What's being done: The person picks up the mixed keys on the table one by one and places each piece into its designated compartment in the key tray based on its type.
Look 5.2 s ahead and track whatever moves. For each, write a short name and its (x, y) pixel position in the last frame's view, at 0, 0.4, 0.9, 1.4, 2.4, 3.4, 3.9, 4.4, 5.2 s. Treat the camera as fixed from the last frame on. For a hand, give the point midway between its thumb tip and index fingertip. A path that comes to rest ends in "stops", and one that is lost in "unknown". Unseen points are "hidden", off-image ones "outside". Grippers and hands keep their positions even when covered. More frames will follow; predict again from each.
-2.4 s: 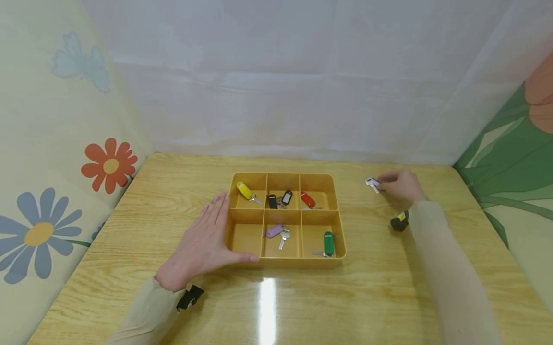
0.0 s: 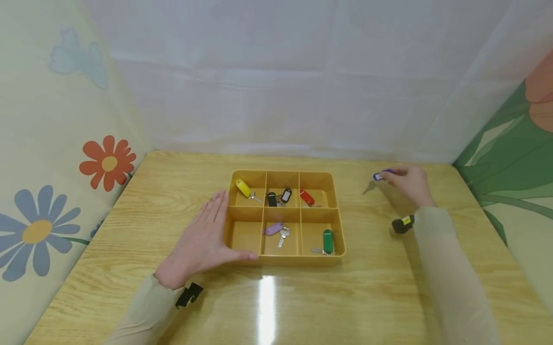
key with blue tag: (377, 179) (379, 179) (379, 177) (379, 174) (374, 169) (364, 169) (358, 168) (355, 167) (349, 167)
right hand: (374, 173) (376, 171) (377, 167) (376, 163) (370, 157) (359, 156) (354, 155) (351, 154) (346, 155)

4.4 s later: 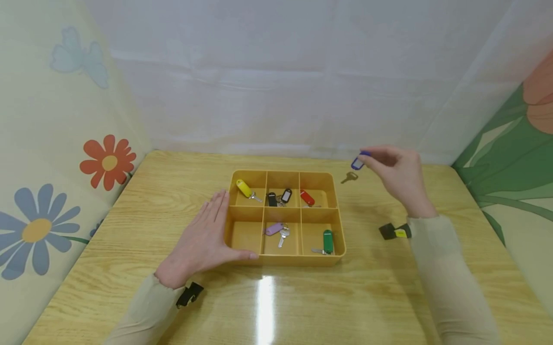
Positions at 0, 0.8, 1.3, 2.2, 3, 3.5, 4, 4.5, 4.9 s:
key with blue tag: (355, 168) (349, 167) (348, 168) (340, 171) (329, 176) (323, 182) (315, 187) (302, 190) (291, 193)
right hand: (351, 154) (346, 155) (345, 156) (338, 158) (327, 165) (320, 171) (312, 176) (298, 180) (286, 181)

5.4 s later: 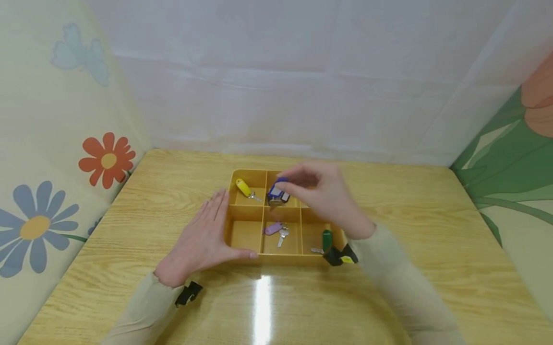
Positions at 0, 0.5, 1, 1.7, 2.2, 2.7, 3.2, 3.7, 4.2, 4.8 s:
key with blue tag: (276, 196) (259, 200) (249, 212) (244, 232) stops
right hand: (268, 184) (250, 188) (237, 201) (236, 201) (245, 198) (256, 193) (270, 191) (290, 186) (307, 179) unknown

